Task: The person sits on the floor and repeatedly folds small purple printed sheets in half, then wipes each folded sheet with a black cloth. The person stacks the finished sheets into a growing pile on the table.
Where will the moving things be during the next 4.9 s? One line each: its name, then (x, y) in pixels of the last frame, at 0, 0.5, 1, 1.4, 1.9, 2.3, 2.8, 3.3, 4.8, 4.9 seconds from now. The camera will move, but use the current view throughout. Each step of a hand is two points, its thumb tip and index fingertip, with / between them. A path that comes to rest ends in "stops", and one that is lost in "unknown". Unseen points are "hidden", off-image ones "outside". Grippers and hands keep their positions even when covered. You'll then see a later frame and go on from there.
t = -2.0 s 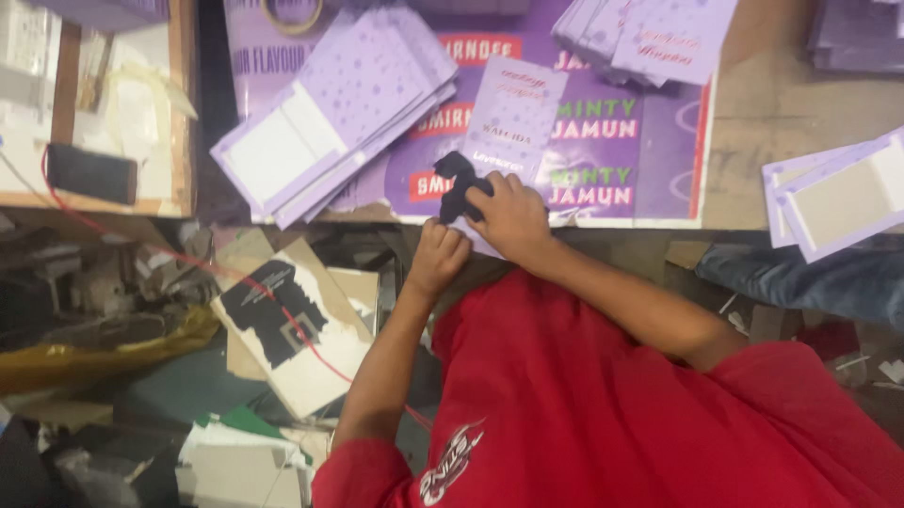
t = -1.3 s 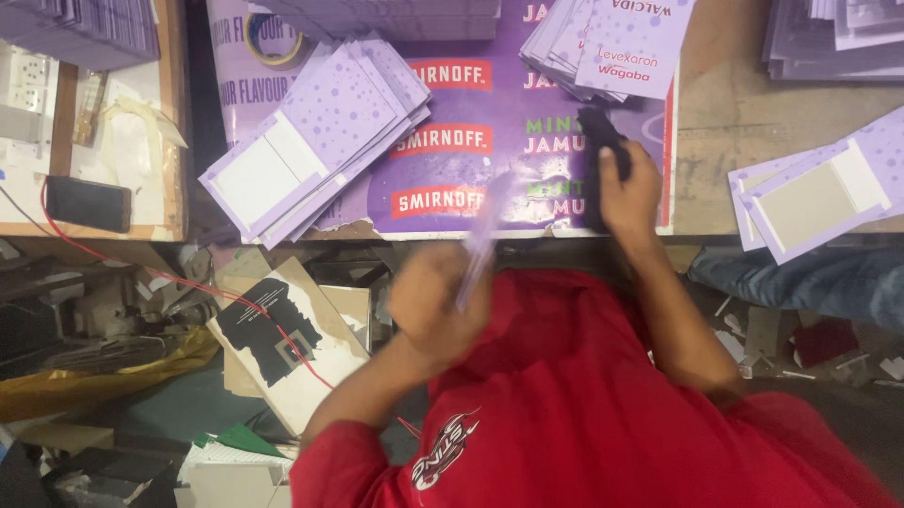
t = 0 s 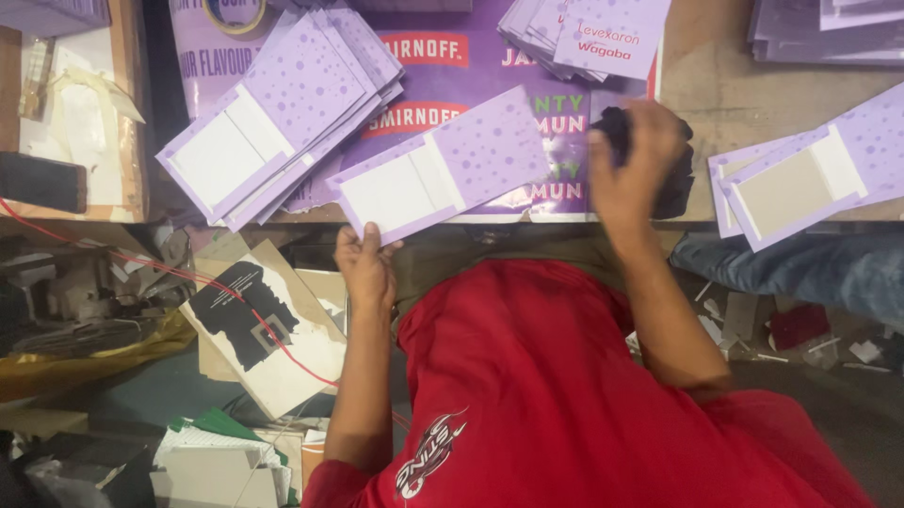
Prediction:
purple dotted card: (441, 169) (448, 166) (451, 166) (450, 166) (448, 163) (449, 165) (448, 168) (451, 171) (462, 164) (465, 170)
left hand: (368, 220)/(366, 226) (495, 179)/(472, 126) (493, 174)/(473, 128) (494, 175)/(474, 127) (494, 176)/(475, 129) (494, 176)/(473, 129) (495, 176)/(475, 129) (494, 177)/(475, 128) (463, 121)/(397, 99) (450, 119)/(401, 96)
right hand: (587, 133)/(627, 100) (502, 151)/(534, 133) (513, 182)/(536, 141) (518, 186)/(541, 148) (509, 154)/(543, 112) (499, 119)/(525, 99) (505, 127)/(545, 92) (513, 151)/(531, 109) (517, 185)/(517, 172) (517, 187)/(542, 152)

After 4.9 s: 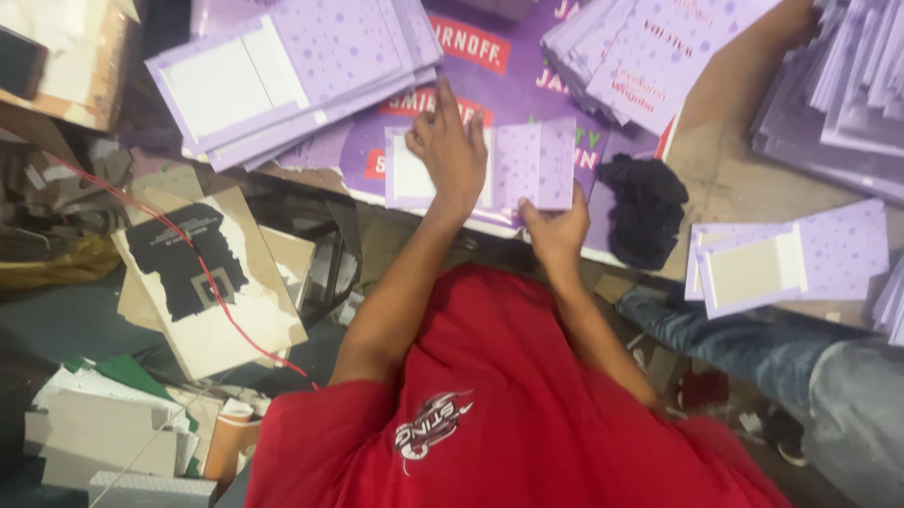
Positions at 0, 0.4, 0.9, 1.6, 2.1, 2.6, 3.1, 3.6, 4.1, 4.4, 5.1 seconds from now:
black cloth: (646, 209) (646, 209) (646, 209) (646, 209) (646, 209) (646, 209) (646, 209) (656, 167) (512, 127) (564, 165) (484, 158)
purple dotted card: (483, 167) (470, 166) (469, 168) (474, 169) (474, 164) (278, 41) (281, 61) stops
purple dotted card: (674, 40) (674, 40) (674, 40) (674, 40) (674, 40) outside outside (501, 157) (488, 158) (450, 144) (521, 164)
left hand: (479, 115)/(439, 79) (418, 164)/(365, 145) (422, 153)/(412, 152) (410, 149)/(401, 154) (416, 164)/(412, 163) (196, 81)/(127, 63) (408, 113)/(409, 80) (420, 170)/(410, 142) (408, 180)/(398, 146) (370, 202)/(361, 184) (424, 199)/(426, 197)
right hand: (526, 196)/(556, 170) (491, 147)/(496, 129) (488, 122)/(496, 124) (492, 122)/(507, 116) (515, 165)/(538, 149) (671, 66)/(716, 55) (668, 162)/(680, 160) (645, 191)/(672, 147) (525, 131)/(534, 99) (574, 174)/(591, 137) (464, 195)/(475, 151)

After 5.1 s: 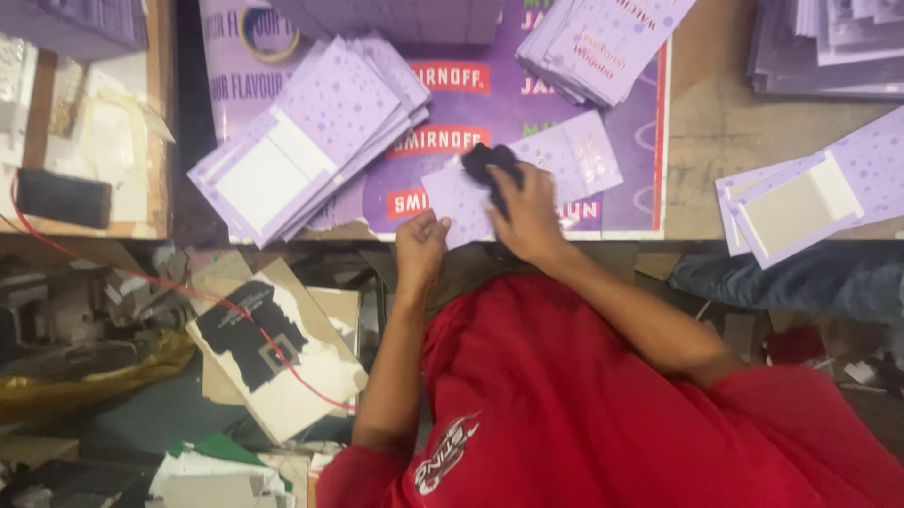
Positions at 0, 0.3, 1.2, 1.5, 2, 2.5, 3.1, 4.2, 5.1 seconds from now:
black cloth: (494, 172) (416, 202) (729, 156) (717, 145) stops
purple dotted card: (523, 178) (524, 179) (485, 204) (479, 187) (472, 184) (505, 172) (486, 170) (481, 173) (483, 179)
left hand: (448, 225)/(451, 222) (444, 222)/(454, 222) (406, 242)/(408, 229) (406, 232)/(409, 222) (429, 228)/(417, 192) (423, 214)/(435, 198) (526, 190)/(527, 156) (521, 191)/(523, 161) (488, 182)/(476, 151)
right hand: (483, 213)/(483, 170) (434, 214)/(427, 190) (650, 147)/(693, 117) (540, 182)/(567, 127) (533, 181)/(552, 129) (569, 169)/(573, 135) (537, 146)/(566, 141) (526, 130)/(549, 118) (547, 160)/(550, 147)

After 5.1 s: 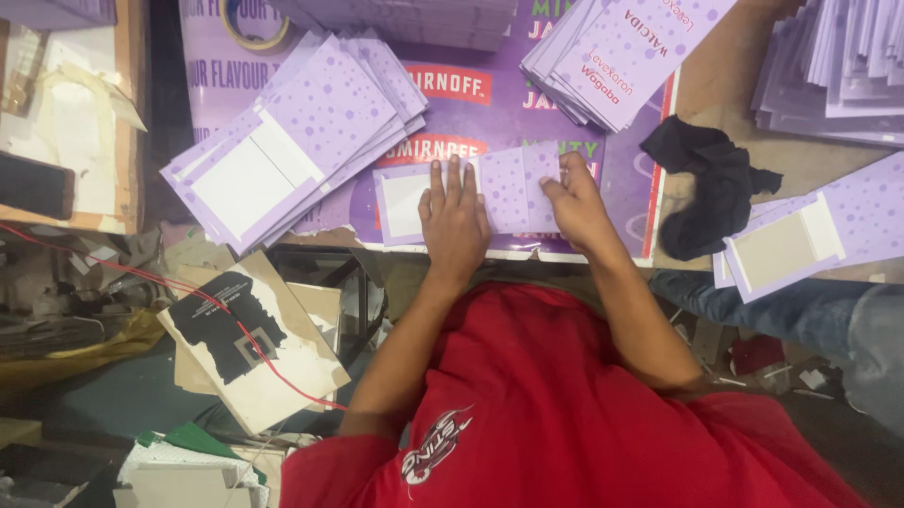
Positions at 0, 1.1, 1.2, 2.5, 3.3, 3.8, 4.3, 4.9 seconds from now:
purple dotted card: (473, 195) (474, 184) (473, 180) (494, 190) (495, 191) (493, 192) (463, 216) (322, 141)
left hand: (479, 197)/(467, 164) (477, 150)/(451, 129) (482, 170)/(465, 139) (438, 230)/(437, 223) (439, 232)/(439, 221) (434, 230)/(436, 220) (431, 245)/(429, 233) (284, 149)/(259, 131)
right hand: (542, 178)/(545, 164) (524, 205)/(522, 199) (526, 203)/(522, 199) (493, 223)/(494, 189) (471, 173)/(491, 176) (489, 237)/(483, 166) (489, 235)/(499, 148) (503, 185)/(521, 144)

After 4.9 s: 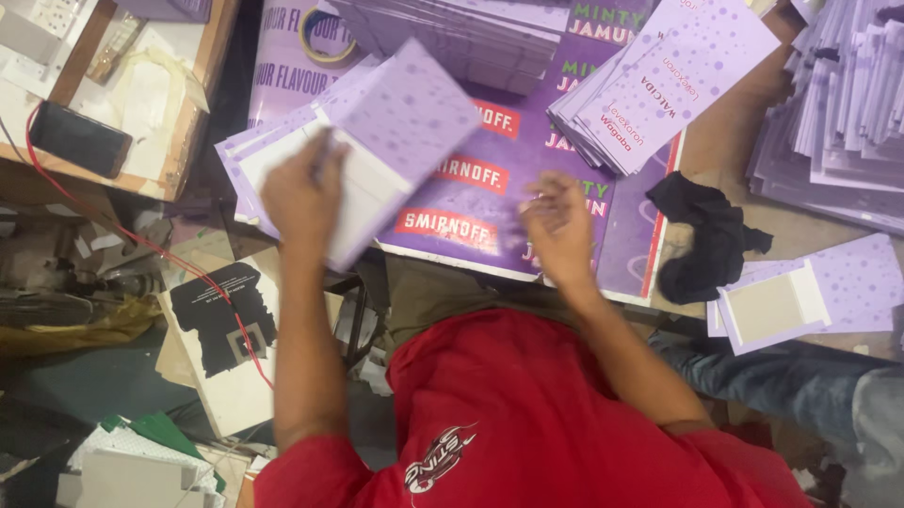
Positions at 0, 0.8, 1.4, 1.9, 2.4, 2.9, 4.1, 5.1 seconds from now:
purple dotted card: (370, 152) (327, 140) (320, 150) stops
purple dotted card: (675, 85) (684, 102) (692, 73) (545, 223) (500, 229) (500, 229) (493, 231) (518, 228)
left hand: (345, 146)/(327, 129) (369, 120)/(348, 99) (486, 164)/(476, 147) (464, 207)/(460, 183) (572, 349)/(553, 335) (564, 296)/(556, 328) (523, 281)/(519, 195) (522, 254)/(511, 208)
right hand: (524, 211)/(544, 178) (666, 175)/(672, 163) (708, 158)/(736, 134) (621, 284)/(608, 278) (526, 313)/(566, 240) (553, 304)/(573, 245) (551, 228)/(571, 220) (580, 241)/(590, 235)

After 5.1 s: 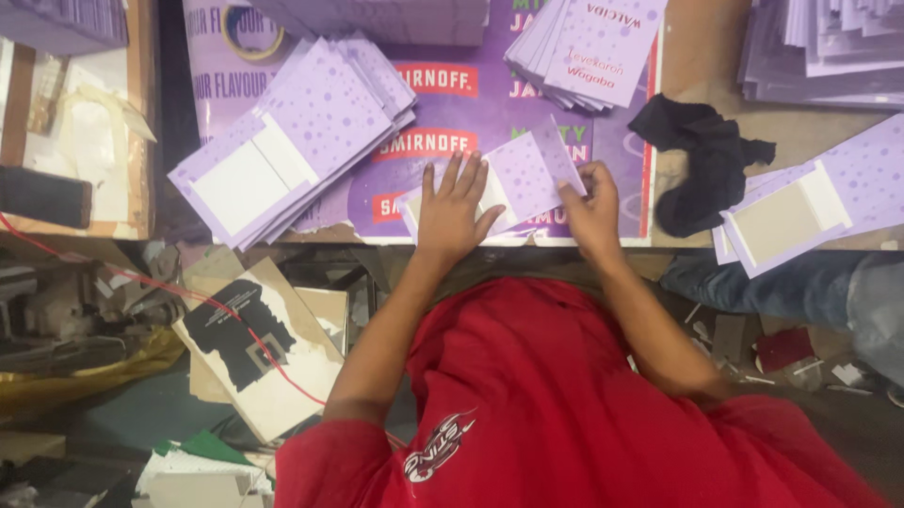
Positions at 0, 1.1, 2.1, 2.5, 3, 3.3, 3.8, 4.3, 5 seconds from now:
purple dotted card: (492, 183) (488, 193) (473, 192) (471, 192) (471, 187) (468, 185) (469, 187) (469, 184) (468, 180)
left hand: (501, 209)/(481, 163) (463, 219)/(401, 183) (411, 195)/(397, 196) (410, 199)/(388, 211) (408, 200)/(391, 211) (403, 197)/(388, 209) stops
right hand: (559, 183)/(568, 174) (513, 196)/(493, 182) (507, 197)/(489, 184) (493, 196)/(496, 179) (484, 157)/(491, 154) (480, 154)/(491, 150) (489, 216)/(492, 170) (489, 218)/(490, 174) (478, 136)/(495, 140)

